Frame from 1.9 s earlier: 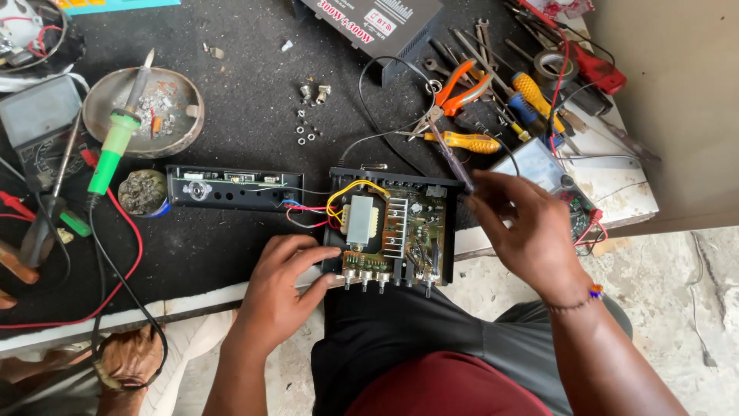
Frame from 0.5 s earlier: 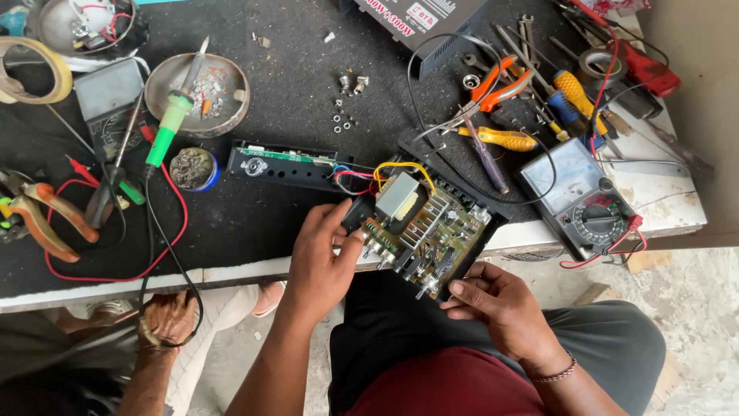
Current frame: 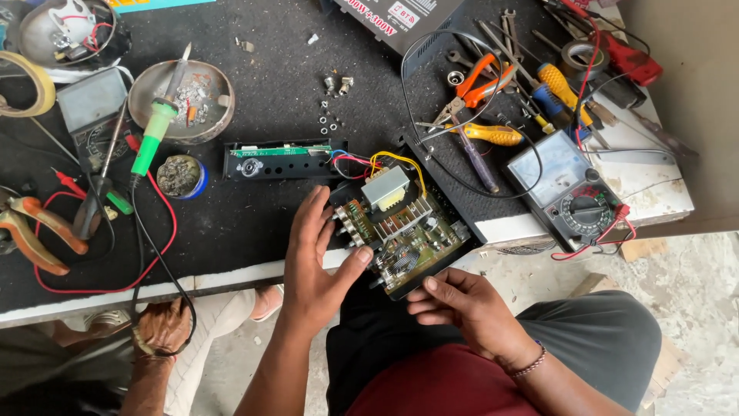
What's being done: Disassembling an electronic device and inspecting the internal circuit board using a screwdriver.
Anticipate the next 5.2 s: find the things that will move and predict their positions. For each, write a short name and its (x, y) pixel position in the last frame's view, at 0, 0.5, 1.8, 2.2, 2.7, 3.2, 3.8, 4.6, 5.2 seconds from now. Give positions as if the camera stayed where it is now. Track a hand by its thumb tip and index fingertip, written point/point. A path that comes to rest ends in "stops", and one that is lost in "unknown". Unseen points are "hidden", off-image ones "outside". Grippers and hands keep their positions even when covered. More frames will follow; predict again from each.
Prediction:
left hand: (364, 253)/(325, 192) (379, 275)/(350, 237) (419, 222)/(418, 211) (389, 170)/(418, 156) (420, 191)/(416, 201) (417, 189)/(415, 198) (426, 192)/(419, 195) (424, 190)/(416, 195) (417, 193)/(414, 195)
right hand: (428, 282)/(421, 294) (473, 278)/(473, 285) (472, 255)/(473, 235) (473, 256)/(474, 234) (473, 254)/(473, 234) (476, 255)/(476, 233) (475, 256)/(476, 232) (475, 256)/(475, 232) (423, 257)/(429, 212)

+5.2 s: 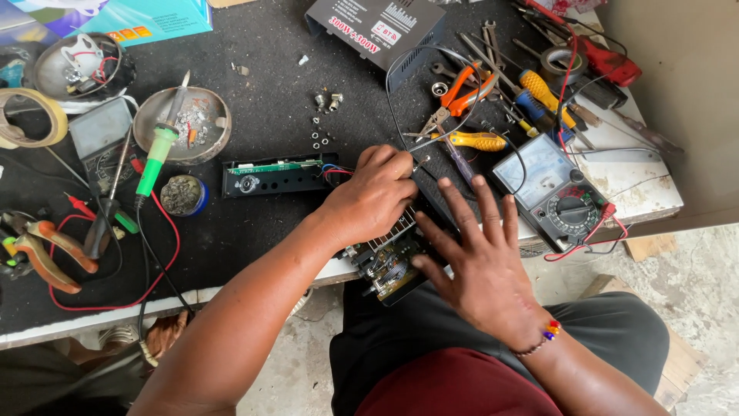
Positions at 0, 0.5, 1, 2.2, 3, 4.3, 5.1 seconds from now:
open amplifier chassis with circuit board: (390, 233) (388, 232) (387, 233) (391, 232) (391, 229) (374, 223) (373, 222)
black front panel with green circuit strip: (279, 174) (279, 174) (279, 174) (279, 174) (279, 174) (287, 161) (287, 159)
left hand: (406, 200)/(404, 202) (412, 200)/(404, 201) (413, 197)/(408, 197) (388, 129)/(376, 123) (368, 295)/(349, 261) (346, 281)/(306, 238) (419, 286)/(403, 248)
right hand: (413, 262)/(416, 218) (421, 247)/(411, 216) (422, 244)/(411, 215) (419, 259)/(414, 214) (462, 254)/(462, 237) (438, 288)/(436, 268) (442, 285)/(438, 262)

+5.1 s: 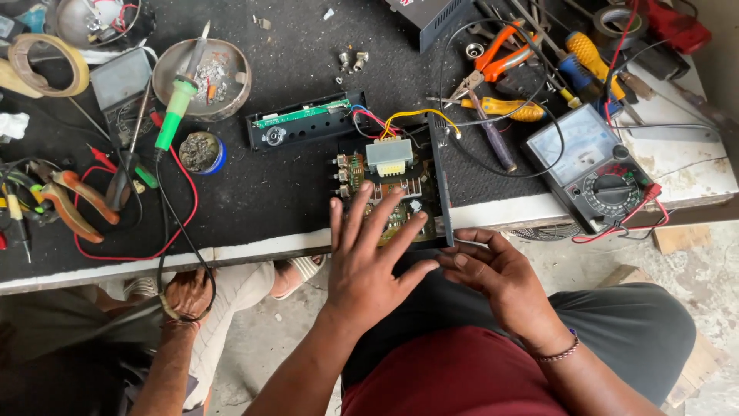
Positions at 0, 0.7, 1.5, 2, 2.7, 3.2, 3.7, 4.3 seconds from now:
open amplifier chassis with circuit board: (393, 191) (398, 186) (393, 191) (396, 187) (398, 179) (403, 175) (401, 172) (398, 170)
black front panel with green circuit strip: (306, 120) (306, 120) (306, 120) (306, 120) (330, 100) (336, 92) stops
left hand: (437, 259)/(423, 218) (422, 232)/(412, 193) (340, 222)/(312, 187) (326, 218)/(317, 188) (365, 206)/(329, 163) (403, 214)/(354, 154) (383, 210)/(349, 146) (385, 212)/(356, 147)
right hand: (461, 260)/(457, 237) (454, 258)/(446, 233) (460, 242)/(447, 234) (457, 232)/(449, 227) (441, 237)/(439, 233) (446, 251)/(447, 237) (522, 99)/(524, 91) (489, 108)/(502, 91)

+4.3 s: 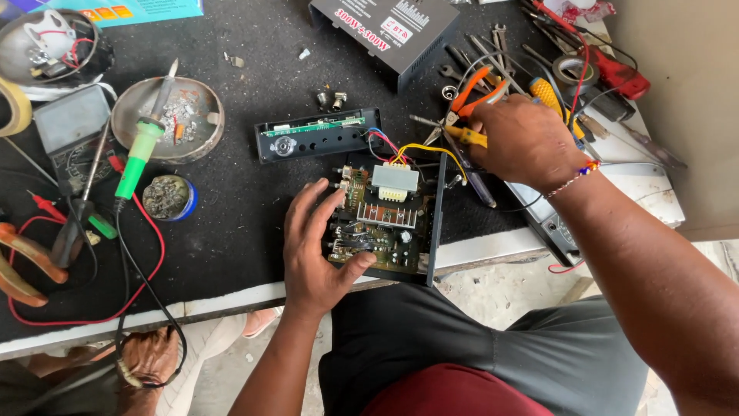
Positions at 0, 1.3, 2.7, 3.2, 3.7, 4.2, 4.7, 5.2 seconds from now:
open amplifier chassis with circuit board: (389, 216) (401, 218) (409, 215) (408, 215) (401, 216) stops
yellow-handled screwdriver: (468, 136) (497, 297) (485, 295) (502, 287) (491, 284) (490, 287) (494, 287) (488, 286)
left hand: (379, 260)/(343, 192) (455, 295)/(430, 232) (455, 287)/(432, 261) (453, 287)/(433, 261) (450, 285)/(424, 268) (449, 287)/(417, 270) (449, 288)/(422, 266) (449, 287)/(424, 264)
right hand: (467, 147)/(477, 131) (502, 311)/(496, 292) (490, 309)/(485, 290) (503, 303)/(501, 278) (505, 288)/(487, 280) (505, 293)/(493, 281) (497, 302)/(496, 279) (502, 288)/(489, 291)

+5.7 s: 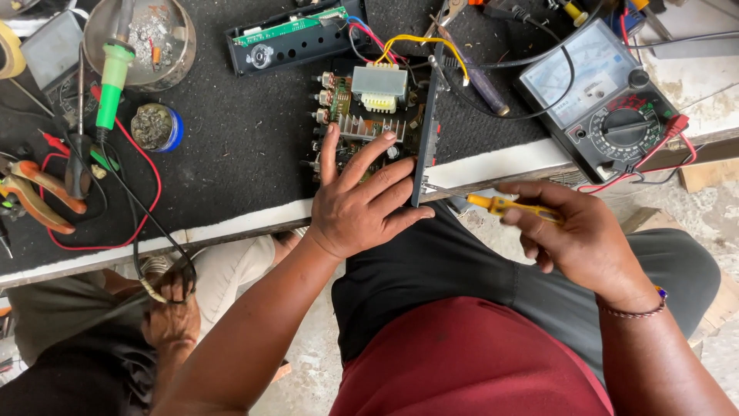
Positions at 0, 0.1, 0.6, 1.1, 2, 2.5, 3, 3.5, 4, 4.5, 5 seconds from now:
yellow-handled screwdriver: (500, 207) (501, 206) (500, 208) (502, 208) (500, 209) (501, 211) (512, 215) (517, 201) (484, 199) (495, 196) (487, 226)
left hand: (437, 208)/(411, 184) (436, 208)/(410, 184) (437, 209)/(410, 181) (422, 204)/(429, 184) (429, 208)/(432, 186) (428, 208)/(435, 185) (426, 206)/(428, 187) (420, 203)/(413, 165) (407, 221)/(397, 184) (412, 218)/(402, 181) (413, 218)/(404, 182)
right hand: (509, 213)/(496, 193) (509, 219)/(504, 197) (506, 223)/(500, 198) (504, 224)/(501, 196) (500, 232)/(504, 206) (497, 231)/(502, 205) (509, 233)/(515, 211) (521, 222)/(521, 186) (469, 222)/(463, 203) (489, 215)/(486, 198) (478, 243)/(475, 214)

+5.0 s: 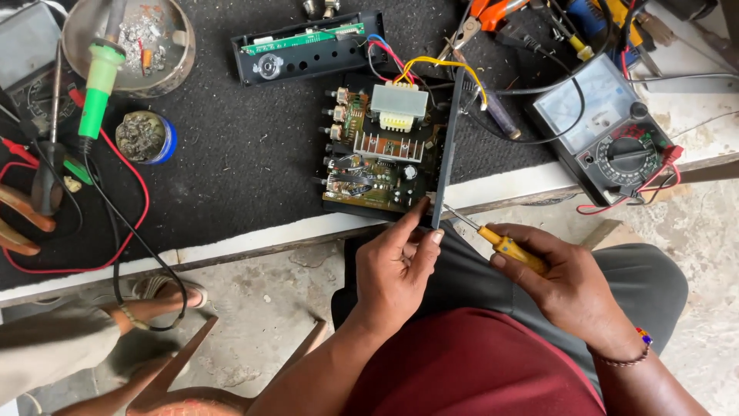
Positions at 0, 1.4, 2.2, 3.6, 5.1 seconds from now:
yellow-handled screwdriver: (502, 244) (513, 228) (514, 227) (514, 229) (544, 234)
left hand: (437, 237)/(426, 201) (437, 235)/(425, 201) (436, 235)/(426, 201) (437, 236)/(427, 202) (466, 209)/(460, 208)
right hand: (495, 261)/(489, 231) (522, 235)/(511, 214) (534, 225)/(512, 229) (528, 229)/(508, 209) (542, 249)/(549, 232)

